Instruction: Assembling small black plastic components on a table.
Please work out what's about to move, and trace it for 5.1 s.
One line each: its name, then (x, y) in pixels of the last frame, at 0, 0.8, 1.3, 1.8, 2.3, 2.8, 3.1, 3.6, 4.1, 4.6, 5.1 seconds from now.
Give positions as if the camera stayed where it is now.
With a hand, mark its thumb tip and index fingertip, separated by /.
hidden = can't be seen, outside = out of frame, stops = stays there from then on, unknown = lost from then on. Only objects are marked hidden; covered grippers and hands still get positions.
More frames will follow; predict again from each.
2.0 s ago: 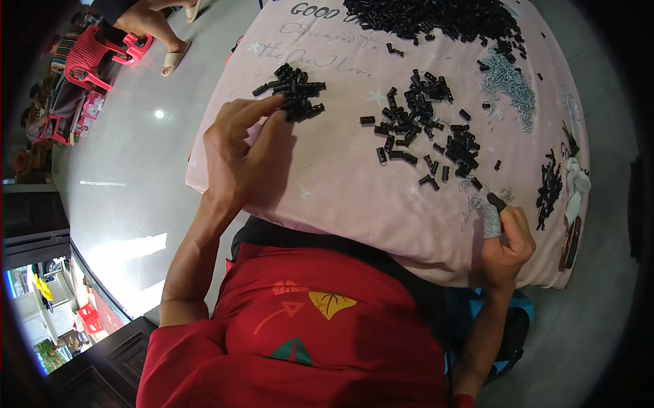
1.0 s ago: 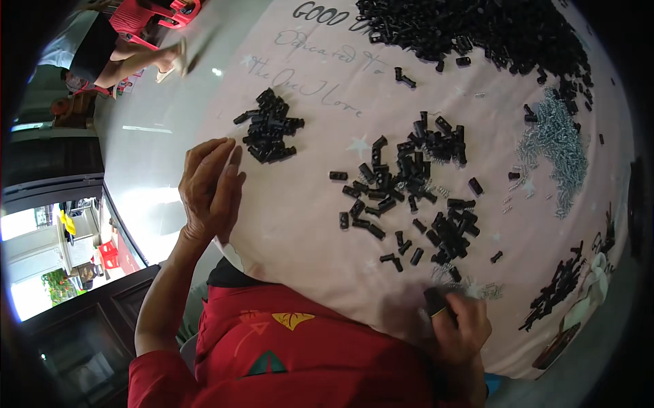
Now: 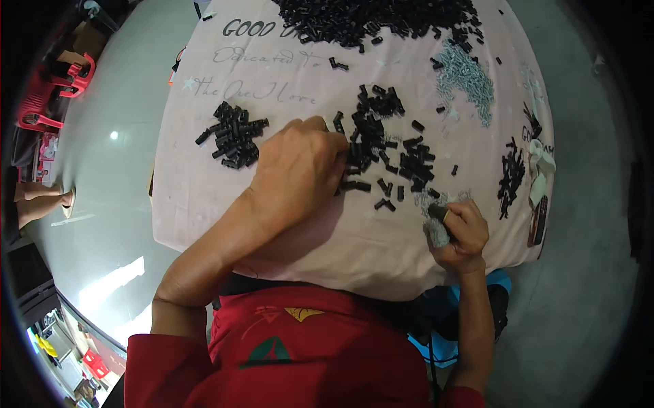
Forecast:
black plastic barrel: hidden hidden hidden hidden hidden hidden hidden (350, 186) (363, 187) (375, 188) (375, 192)
left hand: (335, 155)/(339, 147) (352, 175)/(350, 166) (327, 241)/(327, 234) (316, 266)/(320, 266) (309, 271)/(312, 267) (346, 294)/(343, 291) (357, 292)/(358, 286) (366, 253)/(369, 253) (354, 187)/(362, 173) (364, 194)/(369, 178) (367, 200)/(372, 186)
right hand: (431, 221)/(440, 213) (406, 238)/(412, 232) (392, 223)/(387, 212) (395, 241)/(398, 225) (407, 249)/(414, 230) (422, 238)/(426, 217) (402, 263)/(408, 248) (390, 261)/(390, 250) (392, 197)/(394, 191) (399, 197)/(401, 185) (394, 201)/(393, 188)

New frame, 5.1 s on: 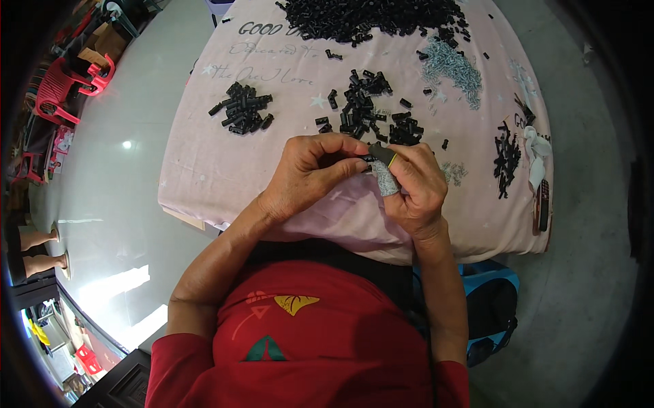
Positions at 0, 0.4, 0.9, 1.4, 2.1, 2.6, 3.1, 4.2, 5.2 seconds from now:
black plastic barrel: (367, 158) (354, 142) (339, 144) (351, 156) (352, 151) (359, 162) stops
small black plastic plunger: (367, 169) (367, 169) (359, 166) (356, 157) (364, 153) (366, 161) (363, 163) stops
left hand: (360, 166)/(365, 155) (348, 151)/(355, 138) (333, 150)/(338, 139) (345, 163)/(352, 153) (345, 157)/(353, 146) (353, 171)/(361, 157) (353, 169)/(359, 162) (350, 169)/(356, 163) (348, 164)/(353, 160)
right hand: (386, 169)/(383, 151) (390, 169)/(384, 149) (382, 181)/(373, 170) (374, 174)/(370, 157) (379, 165)/(375, 146) (384, 171)/(379, 153) (387, 173)/(381, 156) (377, 166)/(370, 151) (376, 164)/(366, 150)

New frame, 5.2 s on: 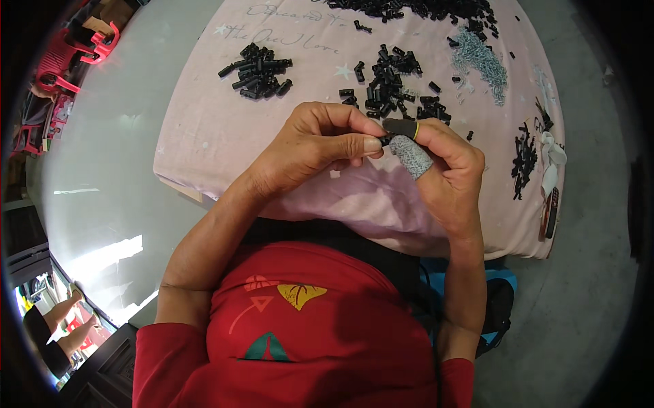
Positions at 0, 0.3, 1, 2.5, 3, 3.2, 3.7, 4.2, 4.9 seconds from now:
black plastic barrel: (383, 141) (379, 137) (395, 155) (393, 162) (376, 128) (368, 114) (270, 71) (247, 97) (247, 97)
small black plastic plunger: (387, 139) (384, 135) (400, 151) (395, 159) hidden hidden hidden hidden hidden
left hand: (373, 142)/(377, 138) (369, 137)/(374, 135) (379, 155)/(390, 153) (383, 155)/(392, 166) (383, 152)/(388, 163) (356, 116)/(362, 127) (265, 79)/(262, 66) (370, 131)/(383, 104) (369, 101)/(373, 94)
right hand: (403, 145)/(394, 128) (394, 148)/(391, 131) (392, 170)/(401, 138) (390, 167)/(399, 145) (390, 165)/(399, 144) (410, 161)/(411, 143) (408, 155)/(398, 136) (413, 153)/(408, 135) (423, 143)/(429, 133)

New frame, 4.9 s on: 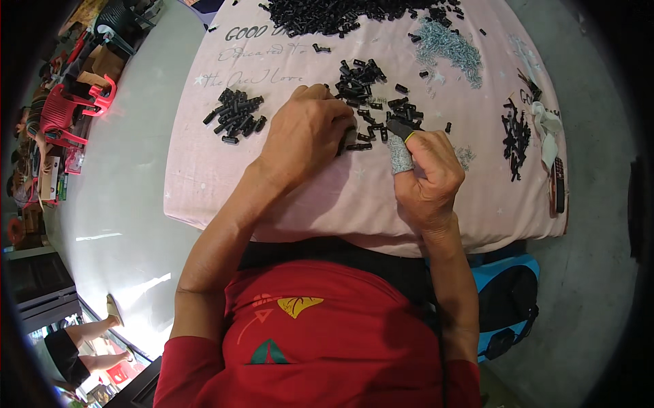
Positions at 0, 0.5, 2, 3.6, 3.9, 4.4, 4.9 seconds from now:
left hand: (341, 119)/(345, 112) (353, 121)/(350, 113) (379, 153)/(378, 146) (384, 156)/(386, 150) (380, 157)/(387, 153) (383, 156)/(386, 150) (388, 160)/(390, 164)
right hand: (400, 148)/(401, 137) (398, 145)/(401, 135) (397, 166)/(388, 138) (398, 169)/(395, 149) (394, 169)/(395, 150) (398, 167)/(400, 152) (397, 176)/(401, 161)

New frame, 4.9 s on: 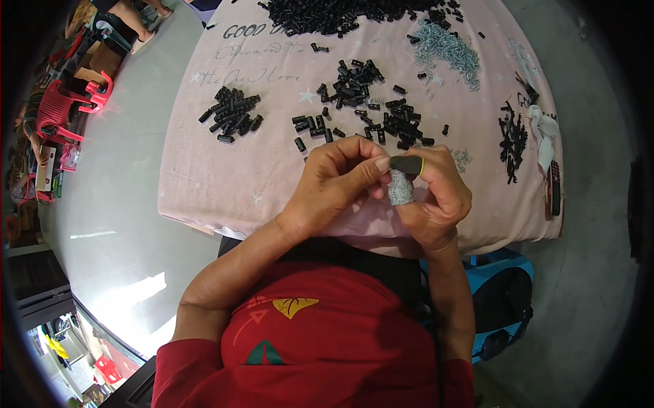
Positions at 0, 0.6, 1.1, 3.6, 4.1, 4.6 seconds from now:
left hand: (385, 161)/(386, 165) (385, 174)/(389, 164) (386, 178)/(386, 173) unknown
right hand: (394, 177)/(398, 162) (397, 183)/(405, 167) (397, 188)/(402, 170) (575, 247)/(594, 225) (580, 297)/(601, 269) (414, 195)/(417, 181)

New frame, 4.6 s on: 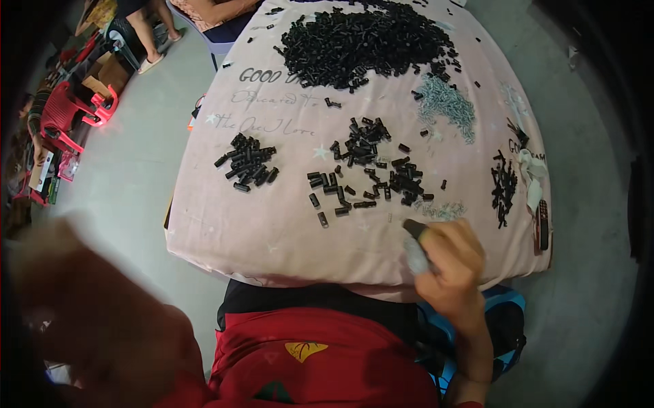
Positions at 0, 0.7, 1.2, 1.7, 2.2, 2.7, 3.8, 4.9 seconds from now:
black plastic barrel: (342, 210) (354, 211) (351, 223) (357, 212) (356, 219) (359, 230) (359, 231) (339, 226)
left hand: (53, 352)/(48, 327) (346, 216)/(350, 204) (346, 234)/(353, 219) (357, 221)/(363, 210) (348, 214)/(363, 205) (352, 227)/(363, 218) (349, 230)/(362, 225) (332, 227)/(344, 221)
right hand: (416, 247)/(419, 236) (401, 231)/(390, 216) (390, 224)/(386, 208) (386, 235)/(385, 219) (382, 241)/(378, 222) (379, 246)/(373, 216) (391, 229)/(385, 200) (391, 220)/(384, 205)

